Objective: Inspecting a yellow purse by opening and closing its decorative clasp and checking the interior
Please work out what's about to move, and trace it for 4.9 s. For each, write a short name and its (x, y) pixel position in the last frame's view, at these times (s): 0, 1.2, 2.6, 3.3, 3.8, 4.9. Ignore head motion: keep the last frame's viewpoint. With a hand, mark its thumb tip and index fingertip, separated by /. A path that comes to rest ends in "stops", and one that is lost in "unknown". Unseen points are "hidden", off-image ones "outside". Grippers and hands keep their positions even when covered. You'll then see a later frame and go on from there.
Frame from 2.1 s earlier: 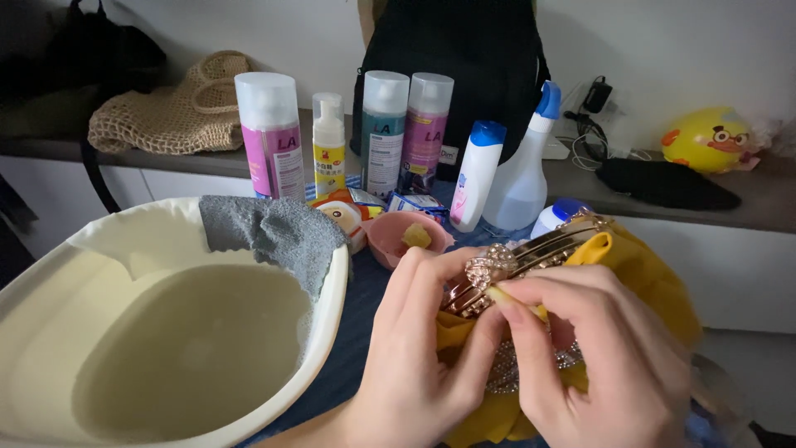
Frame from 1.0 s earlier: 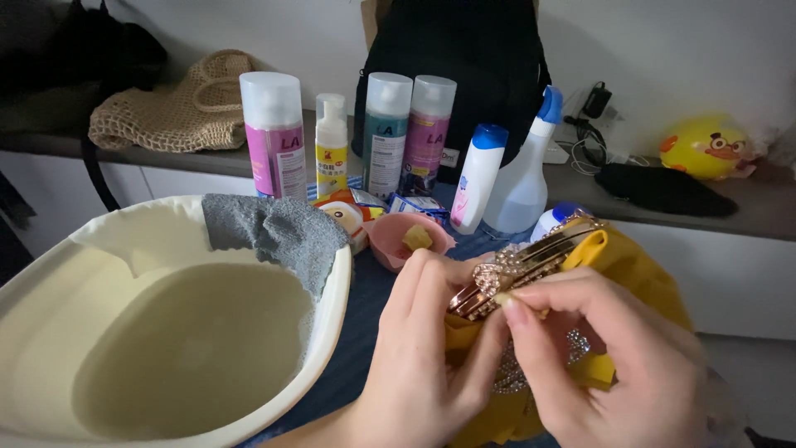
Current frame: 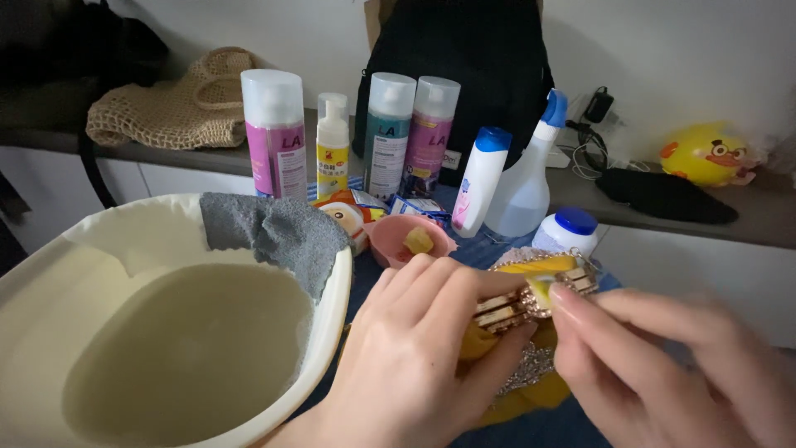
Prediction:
yellow purse with jeweled clasp: (512, 339) (514, 346) (528, 351) (526, 349) (536, 361) (553, 395)
small yellow polishing cloth: (541, 291) (538, 311) (583, 290) (591, 285) (597, 257) (669, 367)
left hand: (529, 318)/(513, 283) (531, 319)/(514, 290) (533, 324)/(518, 287) (529, 335)/(508, 283) (546, 346)/(529, 302) (600, 417)/outside
right hand: (576, 312)/(561, 282) (595, 330)/(565, 298) (585, 291)/(585, 304) (596, 297)/(602, 289) (613, 269)/(585, 255) (671, 372)/(621, 373)

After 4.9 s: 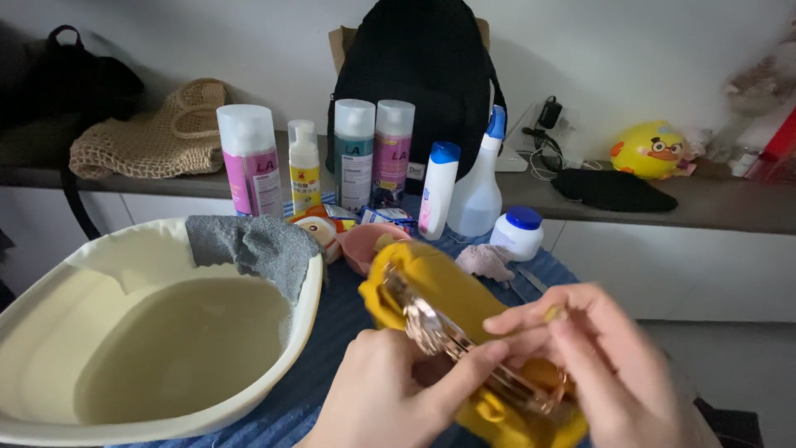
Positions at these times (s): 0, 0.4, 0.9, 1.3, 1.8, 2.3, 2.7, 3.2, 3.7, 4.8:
yellow purse with jeweled clasp: (470, 342) (472, 347) (452, 356) (471, 341) (457, 321) (456, 316) stops
small yellow polishing cloth: (552, 314) (554, 326) (496, 296) (495, 231) (454, 241) (430, 231) (434, 243) (466, 225) (465, 226) (463, 232)
left hand: (500, 351)/(435, 392) (502, 372)/(472, 335) (423, 364)/(410, 343) (415, 315)/(410, 296) (426, 292)/(412, 266) (420, 282)/(409, 261) (421, 279)/(411, 262) (426, 285)/(413, 267) stops
right hand: (552, 316)/(523, 323) (549, 330)/(522, 324) (500, 304)/(471, 307) (509, 237)/(498, 225) (479, 246)/(456, 230) (456, 238)/(439, 229) (453, 247)/(441, 236) (486, 219)/(472, 212) (480, 232)/(479, 229) (468, 236)/(469, 236)

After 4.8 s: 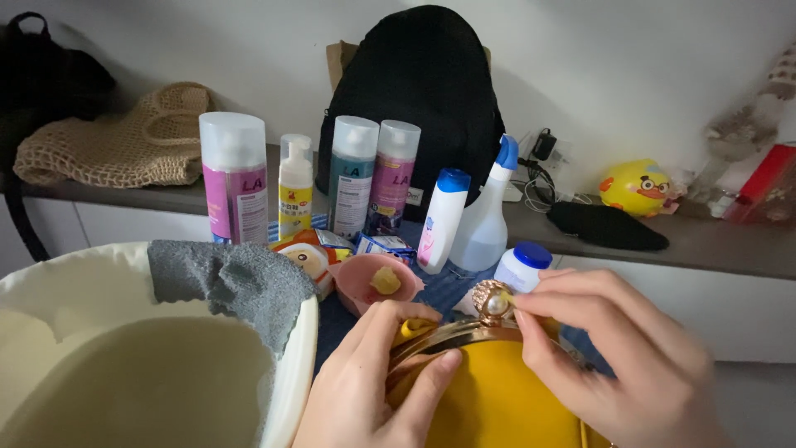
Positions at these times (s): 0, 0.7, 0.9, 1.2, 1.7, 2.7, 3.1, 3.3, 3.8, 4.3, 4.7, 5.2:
small yellow polishing cloth: (512, 299) (514, 307) (513, 304) (517, 316) (513, 331) (516, 318) (506, 306) (508, 300) (495, 319) (501, 331) (524, 337) (491, 334)
right hand: (520, 305)/(522, 305) (541, 314)/(526, 332) (531, 308)/(527, 321) (537, 338)/(525, 344) (536, 343)/(525, 344) (543, 324)/(528, 311) (540, 312)/(513, 303) (522, 309)/(503, 300) (514, 327)/(491, 324) (535, 333)/(509, 342) (561, 348)/(519, 330) (503, 413)/(500, 327)

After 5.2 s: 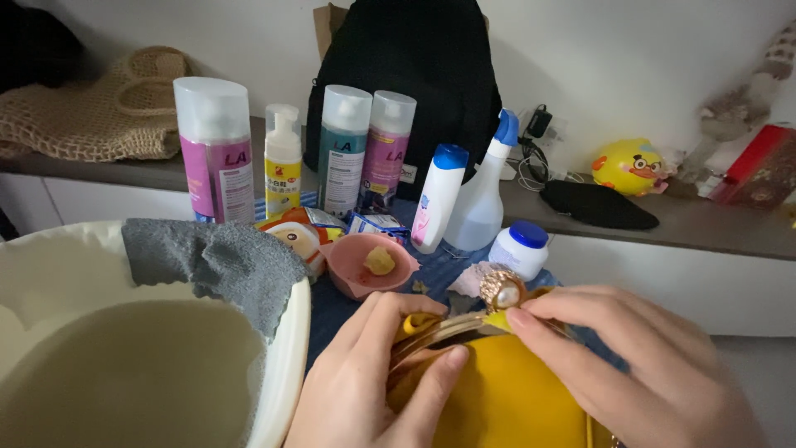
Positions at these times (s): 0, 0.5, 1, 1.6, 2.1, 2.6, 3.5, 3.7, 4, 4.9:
yellow purse with jeweled clasp: (498, 388) (498, 388) (494, 390) (480, 422) (461, 436) (462, 438) (505, 442) (501, 442) (491, 447) (492, 447)
small yellow polishing cloth: (498, 320) (518, 318) (519, 320) (436, 338) (415, 362) (443, 309) (574, 302) (565, 298) (546, 298) (544, 298)
left hand: (462, 350)/(439, 318) (460, 353)/(440, 319) (454, 357)/(437, 322) (404, 384)/(425, 290) (374, 417)/(389, 378) (371, 425)/(389, 368) outside outside outside outside/(415, 439)
right hand: (511, 404)/(505, 312) (538, 362)/(520, 317) (545, 325)/(548, 325) (469, 334)/(456, 326) (442, 352)/(442, 358) (467, 315)/(460, 308) (585, 308)/(608, 294) (580, 307)/(605, 292) (566, 304)/(583, 295) (559, 304)/(573, 294)

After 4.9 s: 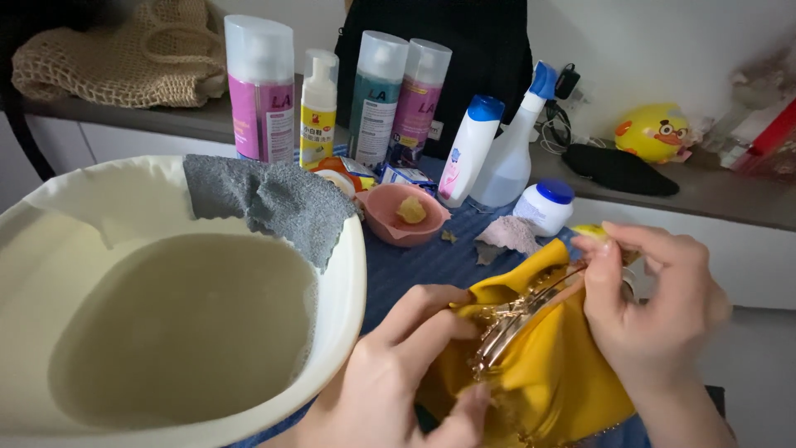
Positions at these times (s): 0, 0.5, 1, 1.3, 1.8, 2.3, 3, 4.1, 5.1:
yellow purse with jeweled clasp: (541, 351) (537, 348) (536, 349) (538, 350) (535, 346) (533, 346) (533, 338) (541, 335) (544, 333)
small yellow polishing cloth: (590, 231) (565, 260) (531, 327) (497, 357) (485, 351) (490, 346) hidden (520, 293) (535, 279)
left hand: (484, 386)/(476, 340) (508, 382)/(478, 332) (507, 380)/(475, 327) (503, 378)/(473, 323) (503, 370)/(475, 320) (500, 370)/(474, 317) stops
right hand: (604, 236)/(618, 227) (580, 262)/(588, 265) (545, 353)/(550, 327) (524, 355)/(501, 361) (497, 340)/(499, 341) (497, 342)/(508, 345) (500, 322)/(501, 328) (526, 284)/(532, 294) (542, 271)/(550, 275)

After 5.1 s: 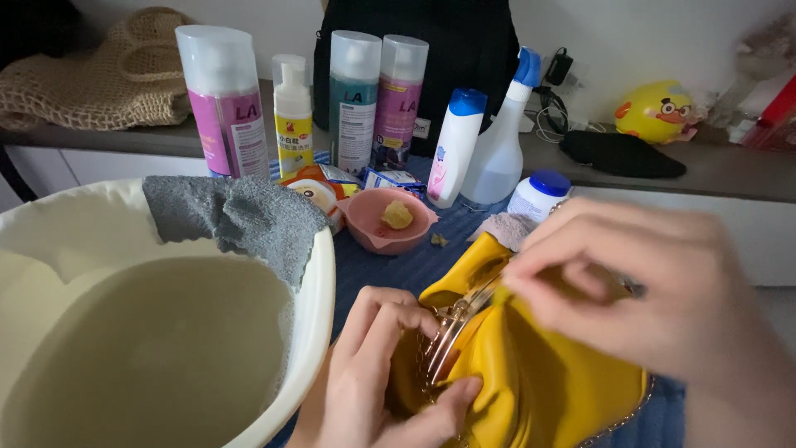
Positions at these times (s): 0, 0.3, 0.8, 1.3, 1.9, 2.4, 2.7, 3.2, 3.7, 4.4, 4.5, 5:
yellow purse with jeweled clasp: (522, 348) (526, 347) (522, 347) (525, 343) (529, 339) (536, 342) (566, 346) (572, 339) (570, 345) (567, 340) stops
small yellow polishing cloth: (504, 290) (524, 270) (507, 289) (558, 248) (575, 243) (583, 217) (614, 212) (563, 262) (560, 279) (580, 275) (583, 265) (599, 269)
left hand: (475, 386)/(439, 337) (474, 387)/(438, 338) (474, 386)/(437, 339) (475, 382)/(439, 340) (475, 379)/(438, 342) (454, 373)/(429, 297) (582, 332)/(530, 242) (537, 290)/(522, 256) (529, 297)/(519, 268) (524, 297)/(515, 267) (522, 297)/(513, 267) (517, 288)/(508, 256)
right hand: (513, 280)/(519, 285) (534, 257)/(536, 265) (527, 270)/(530, 278) (569, 239)/(566, 243) (589, 230)/(589, 236) (595, 218)/(587, 203) (638, 207)/(602, 208) (583, 270)/(577, 255) (584, 287)/(579, 287) (593, 282)/(597, 283) (590, 280)/(596, 280) (605, 276)/(615, 285)

